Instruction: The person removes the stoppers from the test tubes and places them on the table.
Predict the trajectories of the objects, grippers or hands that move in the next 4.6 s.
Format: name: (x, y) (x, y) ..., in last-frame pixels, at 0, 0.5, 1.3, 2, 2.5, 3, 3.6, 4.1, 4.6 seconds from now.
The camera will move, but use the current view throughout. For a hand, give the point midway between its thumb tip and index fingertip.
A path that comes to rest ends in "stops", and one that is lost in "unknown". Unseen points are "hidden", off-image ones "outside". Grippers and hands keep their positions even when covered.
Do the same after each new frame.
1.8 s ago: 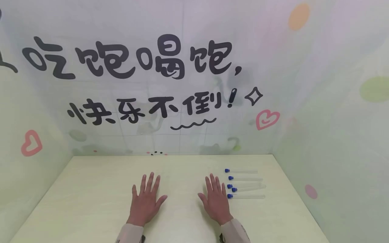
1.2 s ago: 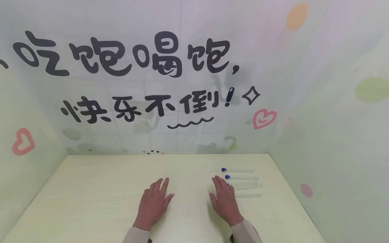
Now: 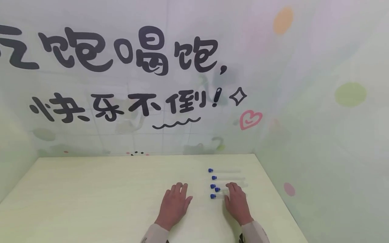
clear test tube: (221, 196) (221, 196) (233, 193) (237, 196) (227, 197) (222, 201) (226, 204) (229, 210) (231, 211)
blue stopper: (213, 196) (213, 196) (215, 196) (211, 197) (200, 194) (192, 195) (190, 196) stops
left hand: (184, 191) (197, 191) (201, 195) (197, 193) (189, 193) (186, 194) (184, 196) stops
right hand: (221, 190) (224, 192) (225, 195) (222, 196) (211, 194) (205, 194) (202, 193) stops

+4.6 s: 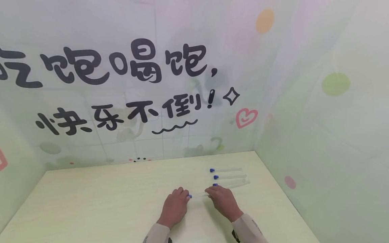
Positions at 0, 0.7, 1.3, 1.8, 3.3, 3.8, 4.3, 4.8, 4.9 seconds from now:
clear test tube: (207, 194) (205, 192) (206, 193) (208, 195) (214, 205) stops
blue stopper: (189, 196) (185, 193) (177, 196) (166, 200) (149, 216) stops
left hand: (184, 198) (182, 193) (172, 196) (162, 200) (146, 217) (145, 217) (146, 212) (146, 209) (146, 207)
right hand: (202, 193) (200, 192) (202, 193) (204, 196) (209, 204) (209, 206) (209, 201) stops

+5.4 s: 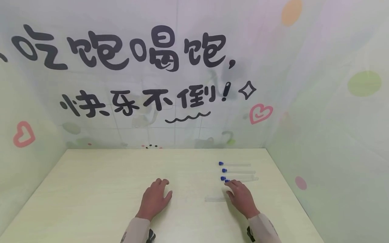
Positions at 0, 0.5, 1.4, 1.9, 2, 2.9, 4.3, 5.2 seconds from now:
clear test tube: (244, 180) (244, 180) (244, 180) (244, 180) (244, 180) (241, 182) (240, 185) (233, 184)
blue stopper: (227, 181) (227, 181) (227, 181) (227, 181) (227, 181) (228, 183) (224, 185) (215, 184)
left hand: (165, 187) (175, 183) (194, 176) (199, 178) (199, 178) (201, 183) stops
right hand: (220, 189) (227, 186) (235, 181) (235, 180) (236, 179) (236, 181) (233, 185) (226, 184)

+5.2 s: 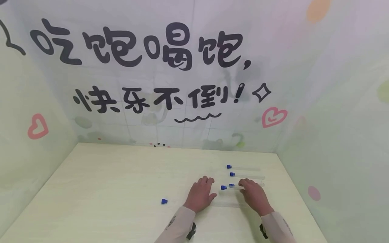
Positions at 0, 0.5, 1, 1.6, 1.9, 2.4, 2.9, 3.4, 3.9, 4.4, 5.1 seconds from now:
clear test tube: (241, 188) (235, 188) (231, 188) (226, 188) stops
blue stopper: (223, 188) (217, 188) (211, 187) (208, 188) (209, 189) (207, 188) (209, 187) (208, 187) (204, 186) (201, 187) (192, 184)
left hand: (209, 188) (207, 187) (207, 188) (203, 189) (203, 190) (201, 189) (203, 188) (202, 189) (202, 186) (198, 187) (188, 185)
right hand: (234, 189) (228, 188) (224, 188) (220, 188) stops

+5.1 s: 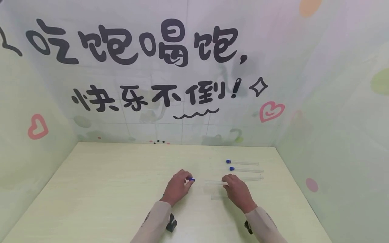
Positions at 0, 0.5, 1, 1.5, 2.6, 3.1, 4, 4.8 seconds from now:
clear test tube: (224, 183) (229, 184) (231, 186) (234, 190) stops
blue stopper: (191, 180) (180, 179) (170, 180) (166, 185) stops
left hand: (188, 180) (177, 180) (167, 181) (162, 185) (160, 178) (165, 172) (198, 174) (213, 179)
right hand: (217, 184) (223, 185) (226, 186) (229, 190) (234, 183) (239, 178) stops

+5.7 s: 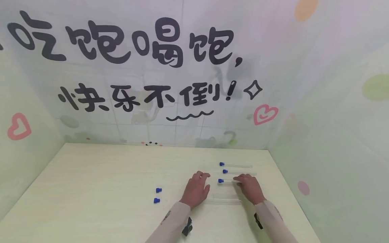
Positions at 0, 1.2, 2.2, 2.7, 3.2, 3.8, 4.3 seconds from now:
clear test tube: (238, 182) (229, 183) (220, 189) (220, 190) (217, 189) (218, 192) (216, 193)
blue stopper: (221, 181) (209, 180) (200, 184) (200, 185) (197, 184) (199, 185) (195, 184)
left hand: (204, 180) (200, 180) (196, 185) (194, 186) (190, 184) (194, 187) (193, 187)
right hand: (230, 182) (219, 181) (212, 185) (211, 185) (209, 185) (211, 189) (208, 189)

